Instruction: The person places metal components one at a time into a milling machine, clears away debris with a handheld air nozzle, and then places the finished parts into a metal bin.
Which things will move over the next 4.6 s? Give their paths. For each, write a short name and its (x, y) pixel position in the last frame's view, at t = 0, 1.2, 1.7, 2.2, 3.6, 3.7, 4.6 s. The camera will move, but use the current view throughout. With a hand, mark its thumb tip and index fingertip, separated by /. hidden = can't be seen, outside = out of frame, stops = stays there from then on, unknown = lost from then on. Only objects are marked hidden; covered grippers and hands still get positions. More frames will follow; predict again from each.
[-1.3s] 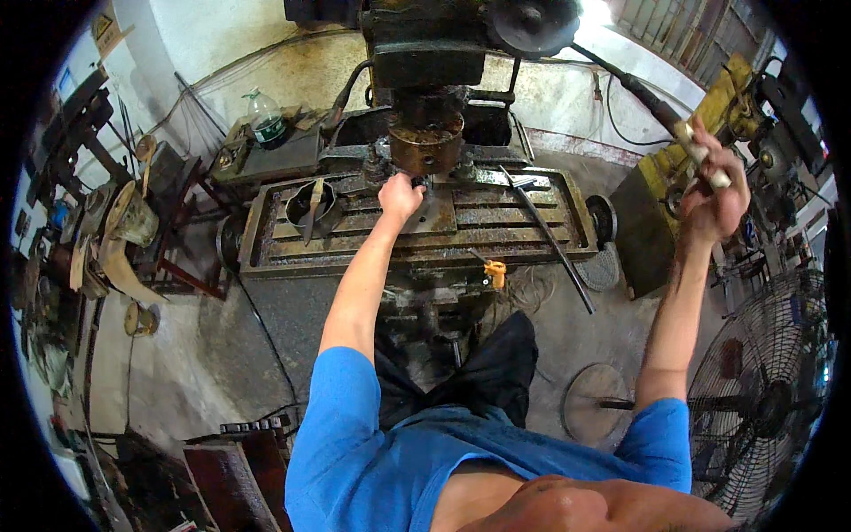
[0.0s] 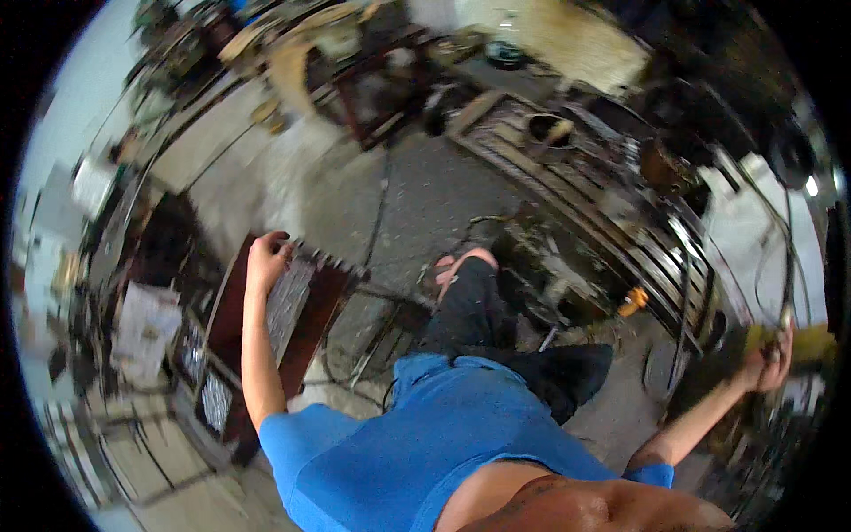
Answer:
small dark metal component: (279, 245) hidden (253, 283) (320, 241) (328, 251) stops
yellow air nozzle: (634, 301) (634, 301) (634, 301) (634, 301) (628, 277) (630, 264) (647, 229)
machine feed lever with pale handle: (787, 286) (803, 286) (827, 273) hidden hidden hidden hidden
left hand: (294, 245)/(292, 237) (270, 347)/(262, 344) (263, 286)/(259, 275) (327, 245)/(328, 230) (334, 253)/(330, 251) stops
right hand: (776, 354)/(783, 336) (794, 337)/(801, 331) unknown

